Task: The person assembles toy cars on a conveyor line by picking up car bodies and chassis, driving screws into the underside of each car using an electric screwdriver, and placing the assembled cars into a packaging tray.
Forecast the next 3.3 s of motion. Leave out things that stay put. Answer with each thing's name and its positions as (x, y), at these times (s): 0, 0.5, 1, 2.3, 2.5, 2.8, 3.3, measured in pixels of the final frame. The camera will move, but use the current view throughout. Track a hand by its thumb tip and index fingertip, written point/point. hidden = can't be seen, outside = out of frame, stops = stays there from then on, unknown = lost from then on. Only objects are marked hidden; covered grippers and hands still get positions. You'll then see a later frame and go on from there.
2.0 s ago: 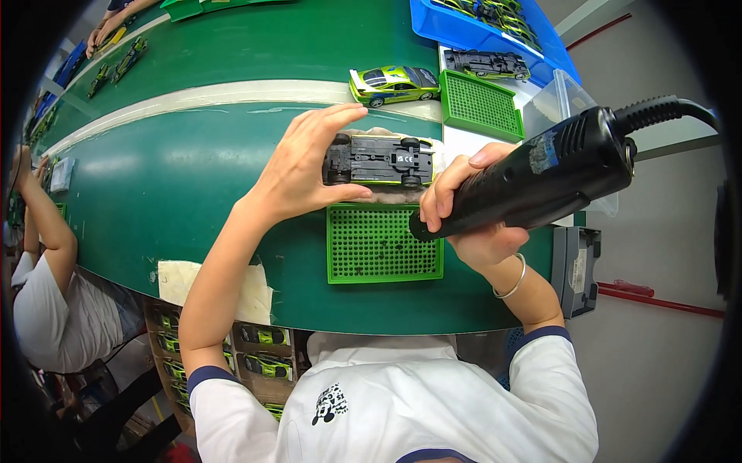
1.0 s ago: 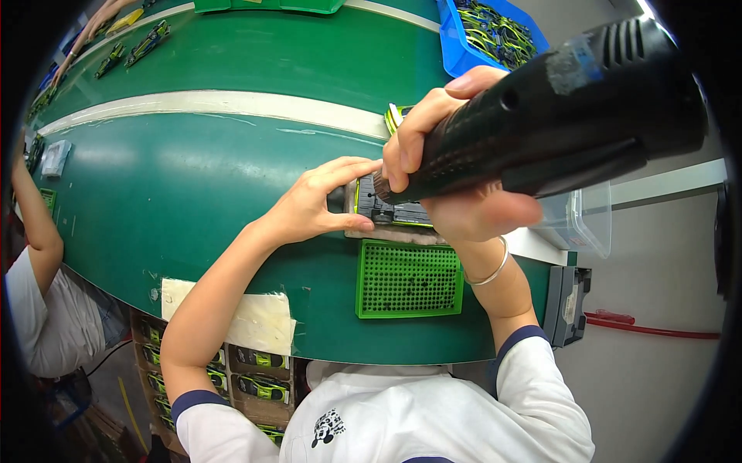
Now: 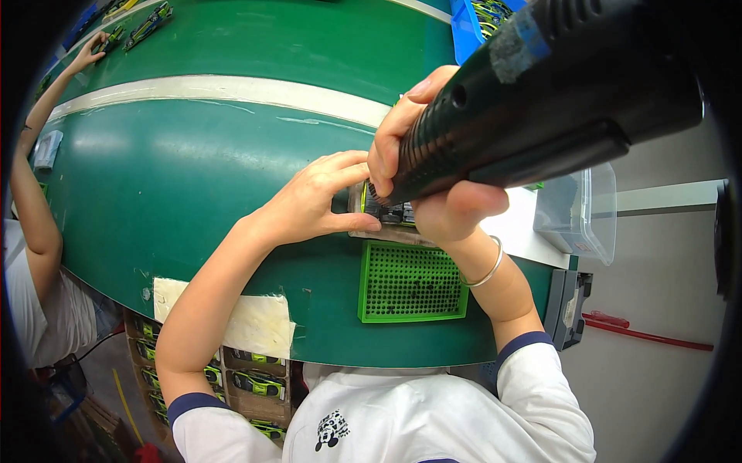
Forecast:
black electric screwdriver: (545, 98) (517, 95) (547, 144) (567, 297) (623, 299) (632, 231) (602, 164)
lime green toy car: (394, 211) (398, 210) (407, 210) (425, 199) stops
left hand: (376, 227)/(385, 175) (375, 231)/(384, 166) (376, 228)/(391, 161) (371, 229)/(406, 173) (399, 264)/(435, 209) (409, 272)/(441, 217) (405, 269)/(436, 217)
right hand: (509, 207)/(414, 87) (519, 217)/(421, 101) (561, 248)/(463, 120) (543, 375)/(536, 270) (602, 384)/(631, 261) (612, 304)/(588, 177) (578, 208)/(540, 152)

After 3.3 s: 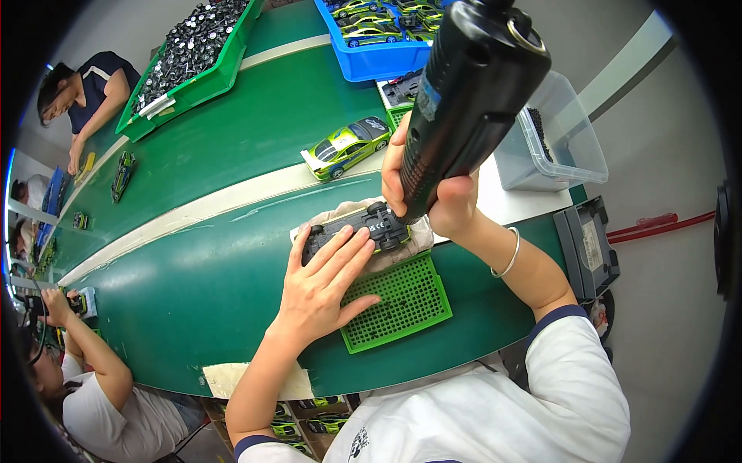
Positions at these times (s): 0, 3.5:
black electric screwdriver: (464, 104) (639, 114)
lime green toy car: (357, 233) (212, 419)
left hand: (374, 296)/(371, 243) (218, 403)/(194, 406)

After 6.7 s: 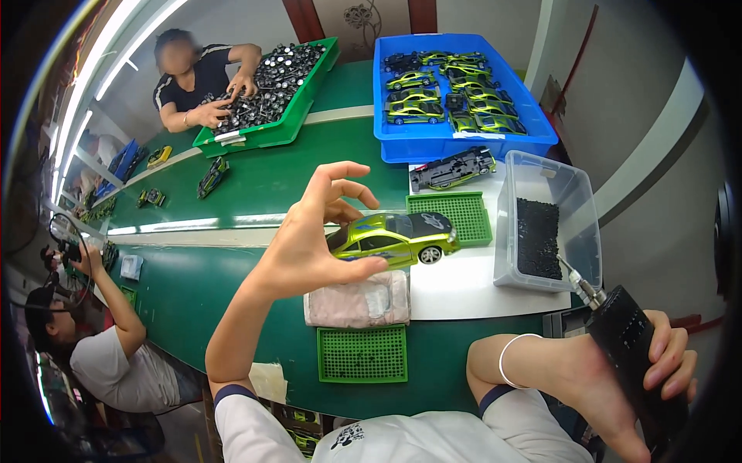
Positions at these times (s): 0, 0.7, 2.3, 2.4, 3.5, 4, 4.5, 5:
black electric screwdriver: (635, 359) (633, 352) (599, 300) (591, 292) (507, 328) (433, 342) (425, 325) (427, 349)
lime green toy car: (392, 240) (393, 126) (405, 122) (405, 122) (405, 122) hidden hidden hidden
lime green toy car: (213, 177) (213, 177) (226, 172) (225, 172) (358, 296) (354, 293) stops
left hand: (381, 262)/(361, 173) (394, 140)/(377, 91) (223, 190)/(213, 177) (221, 188)/(212, 176) (354, 318)/(350, 300) (352, 311)/(335, 268) (292, 273)/(312, 242) (319, 316)/(322, 257)

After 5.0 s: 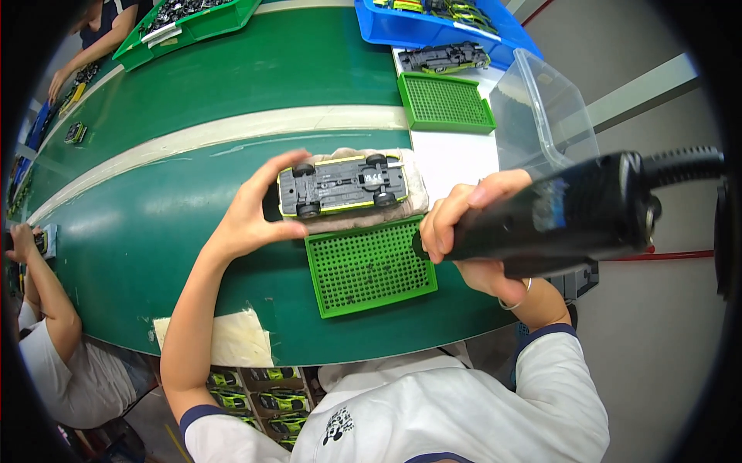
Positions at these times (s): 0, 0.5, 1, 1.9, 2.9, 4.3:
black electric screwdriver: (545, 218) (445, 29) (302, 38) (308, 64) (487, 237) (516, 87)
lime green toy car: (342, 186) (341, 192) (329, 201) (338, 196) (344, 187) (344, 192)
left hand: (304, 226)/(297, 143) (313, 230)/(309, 165) (315, 231)/(306, 170) (316, 220)/(308, 161) stops
right hand: (525, 324)/(482, 200) (583, 218)/outside (233, 160)/(261, 55) (306, 206)/(254, 82) (495, 386)/(395, 193) (512, 155)/(437, 86)

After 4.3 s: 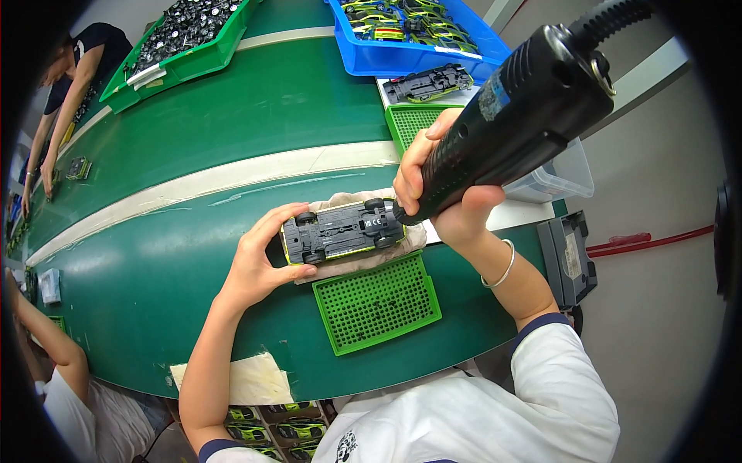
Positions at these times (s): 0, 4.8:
black electric screwdriver: (504, 127) (630, 135)
lime green toy car: (343, 230) (224, 206)
left hand: (317, 272)/(308, 208) (220, 249)/(178, 205)
right hand: (504, 203)/(426, 128) (703, 192)/(674, 131)

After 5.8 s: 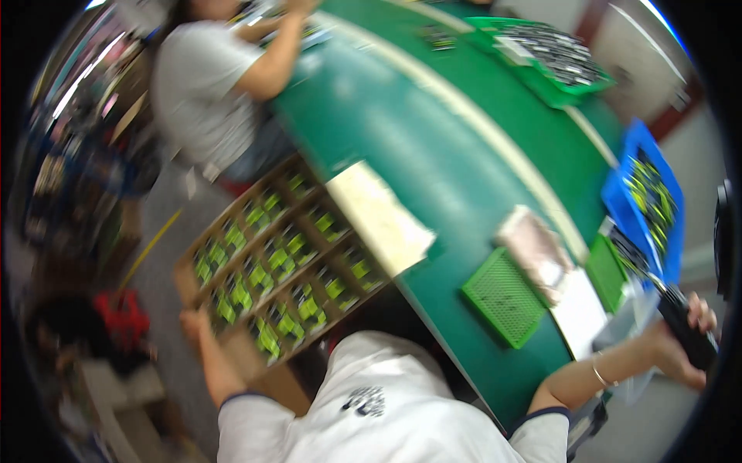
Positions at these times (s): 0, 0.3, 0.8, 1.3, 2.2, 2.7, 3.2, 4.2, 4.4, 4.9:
black electric screwdriver: (686, 328) (684, 388) (667, 424) (674, 396) (668, 338) (671, 343) (668, 379) (658, 416) (657, 421) (654, 428)
lime green toy car: (438, 38) (438, 38) (438, 38) (438, 38) (437, 41) (456, 38) (591, 130) (641, 210) (646, 213) (631, 205)
left hand: (200, 305)/(185, 311) (214, 182)/(203, 174) (496, 122)/(496, 106) (495, 119)/(490, 102) (446, 59)/(431, 38) (440, 47)/(438, 44) (545, 119)/(557, 130) (606, 202)/(593, 188) (613, 214)/(598, 185) (591, 183)/(578, 184)

